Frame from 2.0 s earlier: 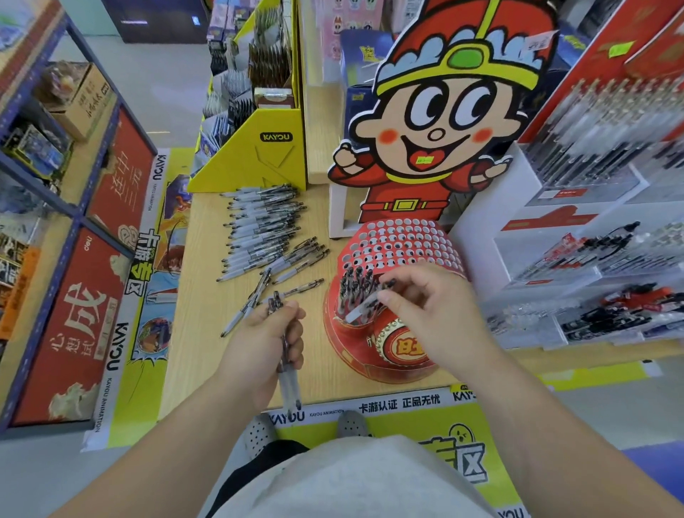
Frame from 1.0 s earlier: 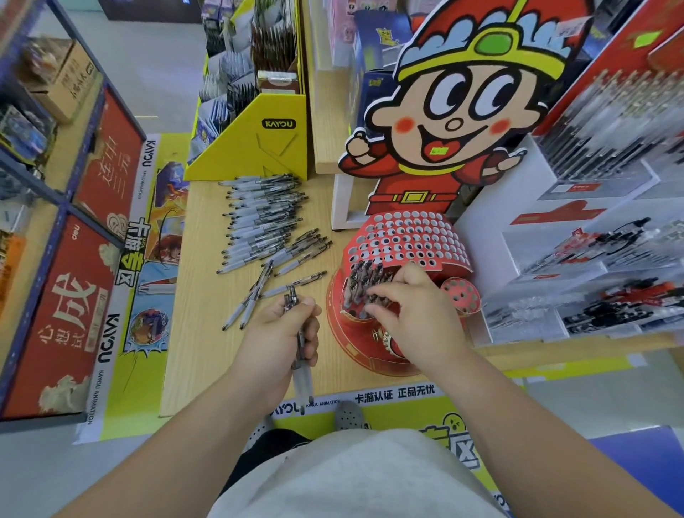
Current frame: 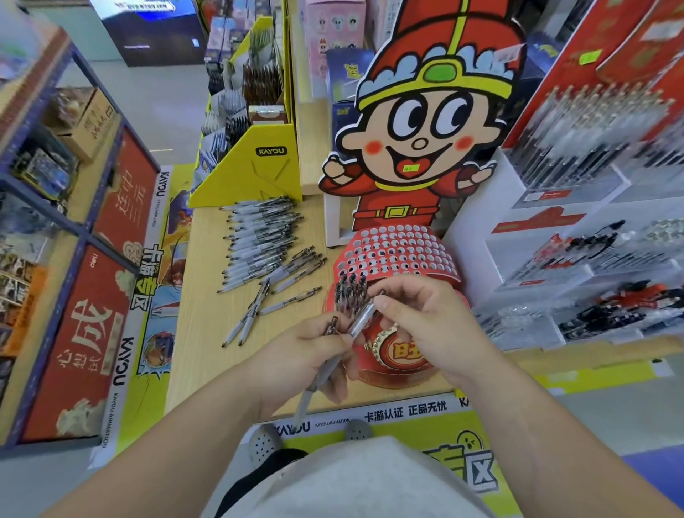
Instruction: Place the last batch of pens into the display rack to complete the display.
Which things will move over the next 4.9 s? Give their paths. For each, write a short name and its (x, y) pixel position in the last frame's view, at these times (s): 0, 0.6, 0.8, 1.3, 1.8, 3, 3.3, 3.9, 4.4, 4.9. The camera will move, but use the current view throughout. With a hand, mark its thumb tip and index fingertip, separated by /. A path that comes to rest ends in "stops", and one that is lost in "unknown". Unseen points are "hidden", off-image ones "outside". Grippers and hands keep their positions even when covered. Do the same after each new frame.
clear gel pen: (351, 335) (356, 299) (347, 304) (343, 305) (344, 304) hidden hidden hidden hidden hidden
clear gel pen: (314, 379) (271, 373) (265, 371) (252, 368) (271, 363) (352, 290) (447, 284) (495, 294) (468, 292) (458, 296)
left hand: (352, 338)/(357, 346) (286, 316)/(289, 328) (283, 315)/(280, 328) (259, 328)/(267, 327) (279, 324)/(287, 323) (341, 297)/(355, 317) (440, 290)/(452, 317) (427, 331)/(429, 316) (422, 335)/(428, 319) (421, 333)/(426, 319)
right hand: (377, 302)/(369, 296) (373, 289)/(373, 267) (359, 296)/(353, 277) (350, 299)/(343, 282) (352, 300)/(344, 285) (363, 288)/(359, 271) (459, 286)/(457, 273) (510, 286)/(512, 278) (475, 286)/(473, 276) (462, 292)/(459, 282)

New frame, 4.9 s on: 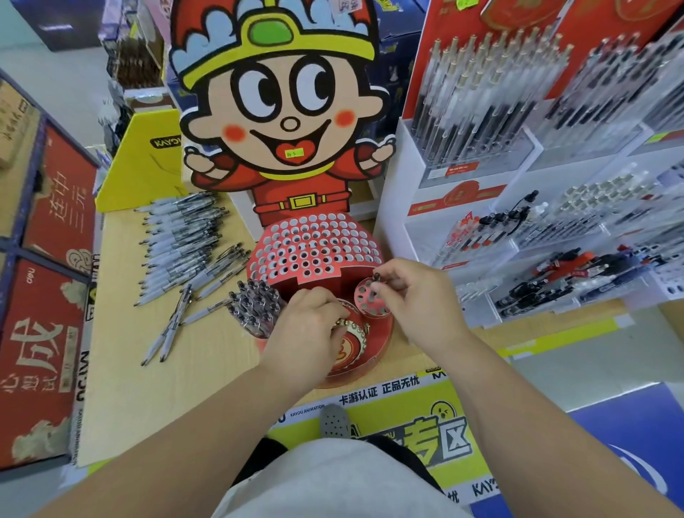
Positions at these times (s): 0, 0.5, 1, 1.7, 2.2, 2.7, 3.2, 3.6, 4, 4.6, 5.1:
large bundle of gel pens: (171, 275) (171, 275) (171, 275) (171, 275) (177, 260) (183, 265) (187, 270) (191, 291) (194, 303) (189, 309) (189, 311)
small bunch of gel pens: (219, 269) (219, 269) (219, 269) (219, 269) (219, 269) (226, 267) (223, 293) (225, 319) (227, 330) stops
left hand: (339, 333)/(344, 317) (265, 326)/(267, 323) (119, 306)/(123, 286) (180, 320)/(165, 326) (154, 273)/(138, 280) (166, 248)/(170, 248) (169, 258)/(170, 257) (174, 278)/(196, 268) (172, 299)/(195, 279) (164, 317)/(175, 298) (165, 315)/(159, 302)
right hand: (377, 285)/(374, 274) (307, 258)/(313, 237) (127, 281)/(137, 274) (191, 354)/(205, 348) (198, 323)/(229, 317) (199, 262)/(241, 279) (194, 291)/(235, 292) (202, 312)/(235, 321) (194, 341)/(209, 348) (185, 329)/(200, 344) (180, 336)/(198, 346)

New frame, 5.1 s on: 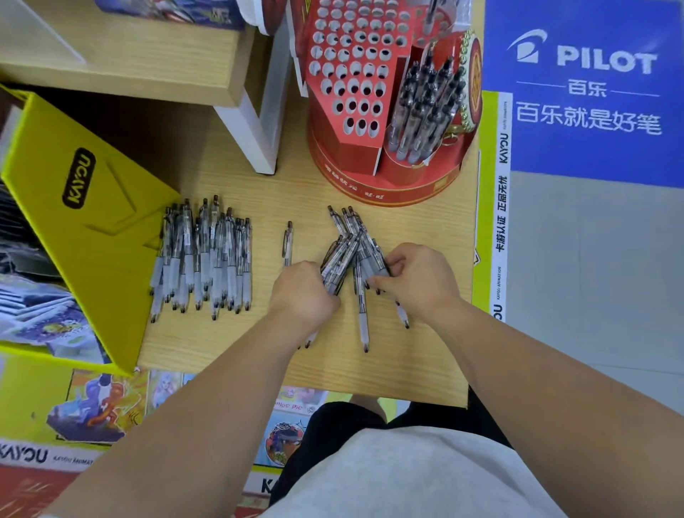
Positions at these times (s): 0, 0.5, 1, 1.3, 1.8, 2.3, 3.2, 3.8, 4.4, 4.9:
large bundle of gel pens: (331, 276) (295, 292) (304, 297) (313, 291) (315, 292) (420, 263) outside outside outside outside
clear gel pen: hidden hidden hidden (333, 264) (335, 276) (481, 271) outside outside outside outside
left hand: (332, 297)/(319, 293) (318, 292)/(305, 291) (326, 300)/(317, 295) (331, 278)/(314, 279) (342, 287)/(331, 281) (483, 237)/(427, 228) outside outside outside outside
right hand: (366, 280)/(383, 265) (385, 277)/(390, 275) (354, 272)/(359, 270) (329, 281)/(348, 293) (342, 294)/(342, 291) (453, 246)/(445, 238) outside outside outside outside

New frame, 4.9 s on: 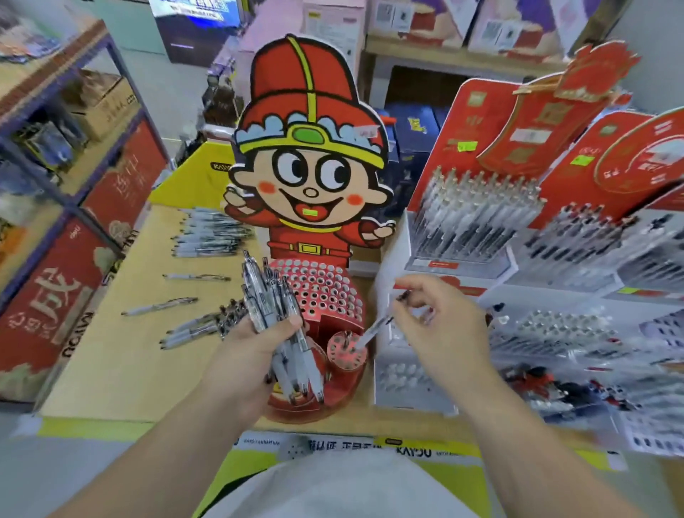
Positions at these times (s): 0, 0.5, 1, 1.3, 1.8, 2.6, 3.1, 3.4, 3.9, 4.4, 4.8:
large bundle of gel pens: (280, 329) (275, 316) (275, 312) (272, 313) (270, 314) (274, 318) (301, 314) (306, 314) (306, 310) (300, 310) (285, 314)
clear gel pen: (379, 323) (354, 314) (349, 317) (345, 320) (343, 323) (343, 329) hidden hidden hidden hidden hidden
clear gel pen: hidden hidden hidden hidden hidden hidden (317, 335) (321, 337) (333, 327) (352, 308) (359, 310)
left hand: (307, 317)/(306, 312) (295, 307)/(293, 298) (297, 302)/(293, 292) (292, 301)/(289, 286) (288, 304)/(287, 290) (293, 310)/(295, 301) (323, 314)/(325, 297) (330, 314)/(333, 298) (333, 331)/(330, 312) (320, 307)/(323, 309) (303, 308)/(307, 302)
right hand: (391, 303)/(391, 288) (354, 313)/(363, 303) (344, 317)/(351, 304) (343, 320)/(351, 307) (352, 314)/(348, 302) (346, 315)/(342, 308) (330, 284)/(329, 277) (328, 292)/(335, 281) (345, 285)/(352, 285) (375, 278)/(374, 276) (368, 303)/(373, 296)

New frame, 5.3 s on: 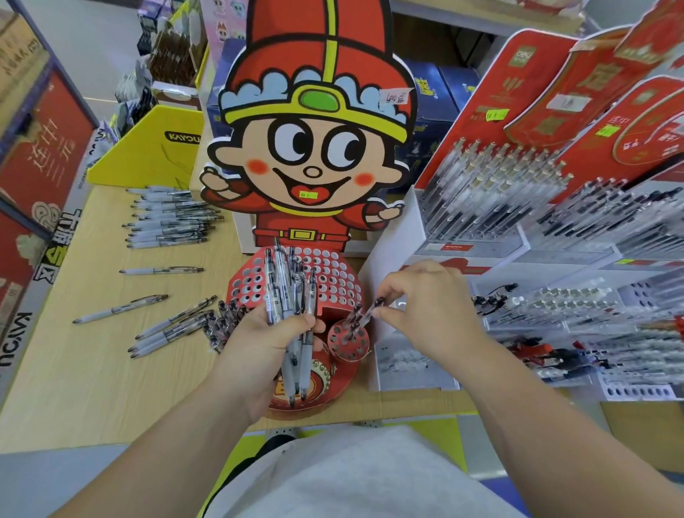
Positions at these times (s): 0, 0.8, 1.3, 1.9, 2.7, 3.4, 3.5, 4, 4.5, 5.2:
large bundle of gel pens: (291, 323) (290, 322) (286, 324) (290, 328) (309, 338) (268, 340) (265, 338) (262, 339) (263, 337) (306, 340)
clear gel pen: hidden hidden hidden hidden (334, 367) (365, 307) (357, 316) (349, 321) (348, 323) hidden
left hand: (311, 314)/(311, 304) (310, 317)/(312, 305) (306, 319)/(308, 306) (311, 327)/(312, 312) (349, 363)/(343, 345) (286, 322)/(301, 327) (281, 322)/(296, 326) (278, 324)/(288, 329) (280, 327)/(292, 328) (324, 340)/(329, 339)
right hand: (369, 314)/(378, 303) (365, 314)/(371, 299) (364, 308)/(371, 296) (361, 312)/(367, 294) (359, 332)/(358, 330) (380, 299)/(384, 293) (368, 307)/(366, 299) (342, 320)/(343, 308) (338, 315)/(339, 302) (334, 315)/(340, 301)

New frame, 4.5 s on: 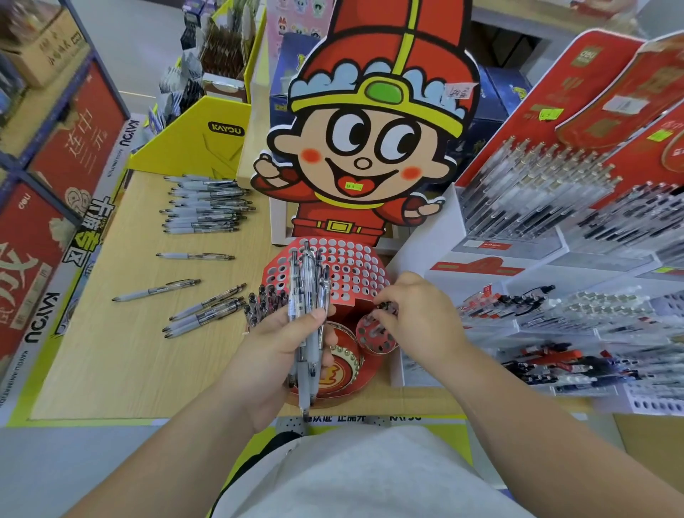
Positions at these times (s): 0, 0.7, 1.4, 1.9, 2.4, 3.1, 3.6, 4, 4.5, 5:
large bundle of gel pens: (307, 320) (346, 327) (330, 315) (331, 321) (331, 320) (371, 354) (340, 358) (338, 377) (335, 382) (343, 374)
clear gel pen: hidden (369, 321) (433, 305) (403, 321) (394, 321) hidden hidden hidden hidden hidden
clear gel pen: hidden hidden hidden hidden hidden (391, 346) (429, 339) (436, 331) (411, 326) (412, 327)
left hand: (324, 312)/(333, 314) (364, 327)/(367, 327) (350, 310)/(352, 305) (349, 316)/(352, 310) (349, 318)/(353, 313) (391, 358)/(400, 358) (367, 346)/(363, 347) (357, 375)/(363, 364) (354, 379)/(357, 363) (362, 374)/(367, 356)
right hand: (372, 307)/(372, 295) (375, 304)/(381, 291) (444, 297)/(452, 290) (410, 315)/(414, 306) (403, 314)/(407, 303) (400, 330)/(399, 331) (461, 322)/(464, 315) (444, 328)/(446, 321) (417, 319)/(415, 308) (419, 322)/(418, 315)

